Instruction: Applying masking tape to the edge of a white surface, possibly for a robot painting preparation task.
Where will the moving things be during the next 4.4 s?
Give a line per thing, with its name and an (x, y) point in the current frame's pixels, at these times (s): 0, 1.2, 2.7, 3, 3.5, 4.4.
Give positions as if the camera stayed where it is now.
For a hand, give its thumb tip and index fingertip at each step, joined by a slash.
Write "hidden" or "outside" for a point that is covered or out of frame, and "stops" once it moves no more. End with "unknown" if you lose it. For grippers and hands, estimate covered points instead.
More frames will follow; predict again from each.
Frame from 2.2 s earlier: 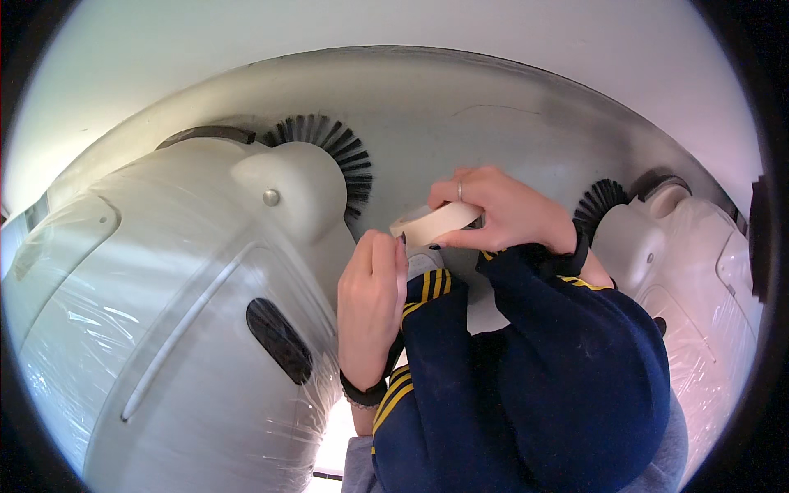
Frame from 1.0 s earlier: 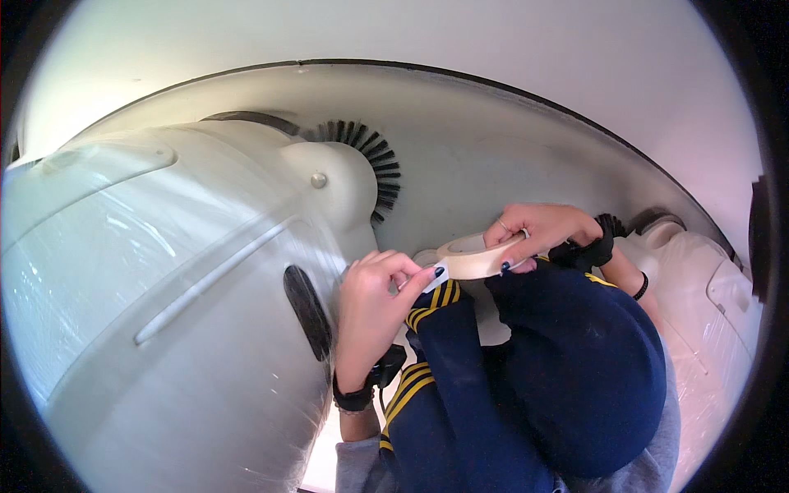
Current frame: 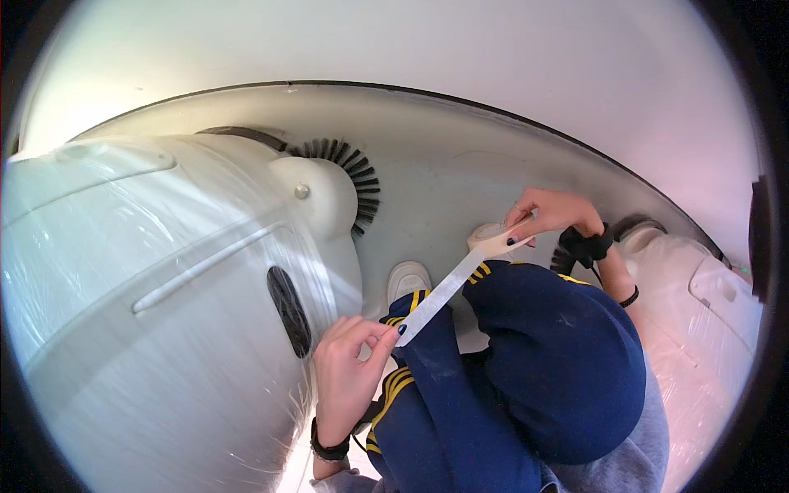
roll of beige masking tape: (499, 242) (516, 169) (376, 118) (372, 112) (328, 97) (334, 98)
long strip of masking tape: (438, 296) (436, 140) hidden hidden hidden hidden
left hand: (395, 329)/(387, 332) (341, 122)/(323, 111) (280, 97)/(276, 97) (280, 98)/(278, 99) (241, 87)/(236, 86) (245, 82)/(240, 81)
right hand: (515, 238)/(514, 238) (512, 161)/(511, 173) (398, 123)/(395, 107) (389, 124)/(384, 105) (338, 110)/(344, 84) (348, 114)/(337, 90)

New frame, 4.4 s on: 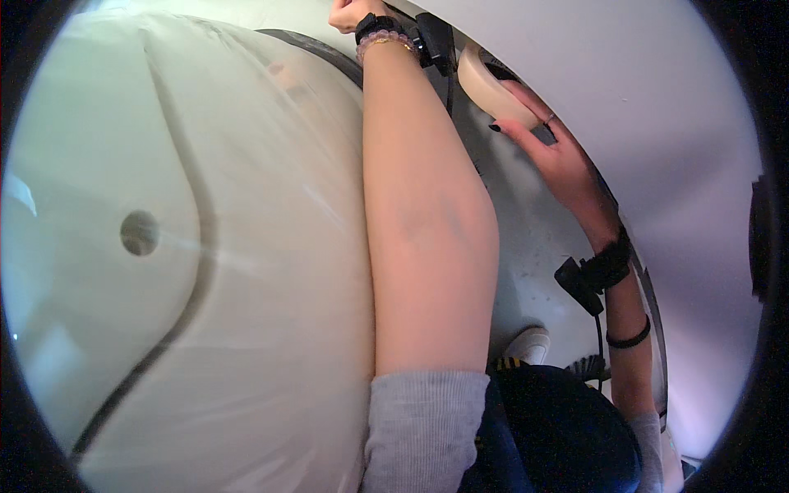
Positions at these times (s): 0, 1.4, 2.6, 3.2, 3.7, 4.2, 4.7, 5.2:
roll of beige masking tape: (498, 89) (503, 104) (506, 107) (538, 149) (556, 223) (615, 258) (628, 246) (610, 258)
long strip of masking tape: hidden hidden hidden (460, 73) (478, 126) (559, 171) (573, 159) (574, 172)
left hand: outside outside outside (337, 8)/(332, 1) (331, 6)/outside (338, 18)/(334, 10) (340, 18)/(336, 11) (355, 29)/(350, 22)
right hand: (505, 124)/(507, 81) (509, 142)/(510, 98) (525, 148)/(528, 111) (516, 171)/(529, 150) (545, 270)/(561, 259) (609, 262)/(615, 261) (619, 238)/(633, 245) (619, 242)/(628, 227)

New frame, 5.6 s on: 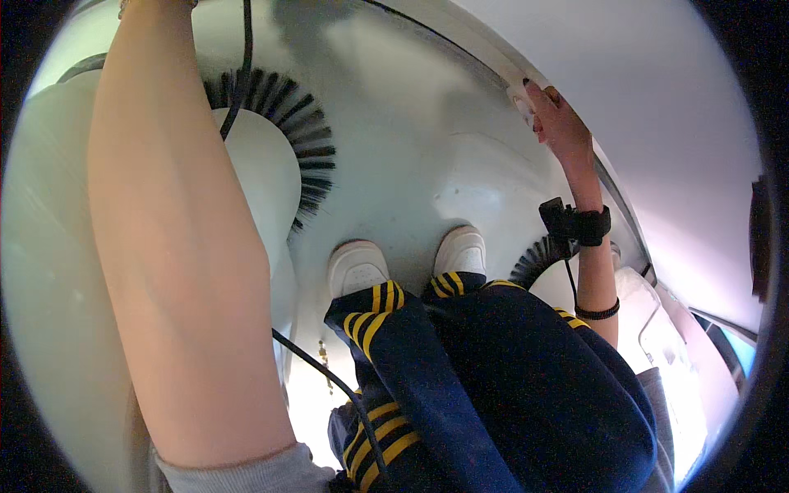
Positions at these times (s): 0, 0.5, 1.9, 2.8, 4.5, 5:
roll of beige masking tape: (525, 108) (517, 96) (492, 106) (495, 146) stops
long strip of masking tape: (432, 15) outside outside outside outside outside
left hand: outside outside (483, 85)/(489, 84) (500, 68)/(522, 71) outside outside
right hand: (524, 79)/(533, 110) (525, 86)/(523, 95) (510, 94)/(506, 94) (512, 99)/(518, 80) (540, 72)/(538, 64) (514, 97)/(520, 87)

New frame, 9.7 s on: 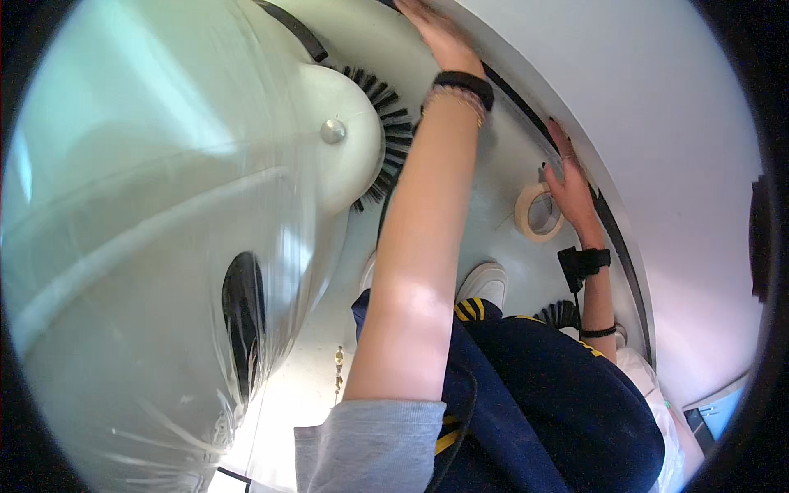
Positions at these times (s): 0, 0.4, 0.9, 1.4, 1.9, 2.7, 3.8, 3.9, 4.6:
long strip of masking tape: (475, 37) (448, 15) (455, 23) (453, 23) (448, 27) (439, 28) (428, 7) stops
left hand: (407, 12)/outside (475, 66)/(484, 35) (531, 111)/(538, 80) (536, 138)/(540, 110) (546, 128)/(539, 126) (534, 99)/(527, 108) (470, 32)/(470, 42) (470, 28)/(470, 37) (460, 20)/(453, 22)
right hand: (548, 164)/(553, 121) (557, 162)/(565, 125) (570, 163)/(579, 147) (569, 164)/(574, 139) (566, 170)/(569, 146) (568, 179)/(568, 157) (553, 188)/(550, 163) stops

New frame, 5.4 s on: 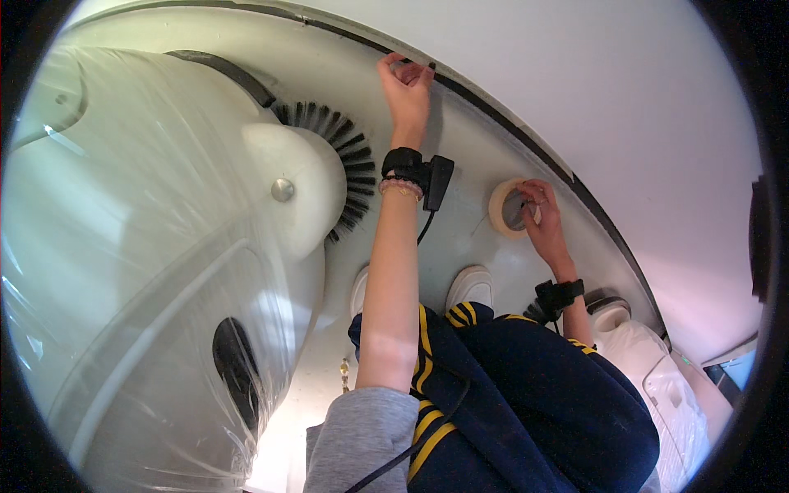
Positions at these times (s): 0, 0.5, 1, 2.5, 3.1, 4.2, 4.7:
long strip of masking tape: (374, 35) (375, 38) (385, 37) (441, 67) (439, 70) (428, 61) (430, 69)
left hand: (429, 68)/(402, 54) (430, 67)/(403, 51) (463, 86)/(453, 80) (502, 101)/(497, 99) (494, 106)/(488, 107) (369, 53)/(352, 23) (446, 112)/(437, 78)
right hand: (527, 207)/(521, 186) (529, 200)/(523, 180) (529, 179)/(522, 158) (518, 137)/(505, 130) (531, 129)/(522, 125) (540, 141)/(532, 140) (520, 141)/(518, 146)

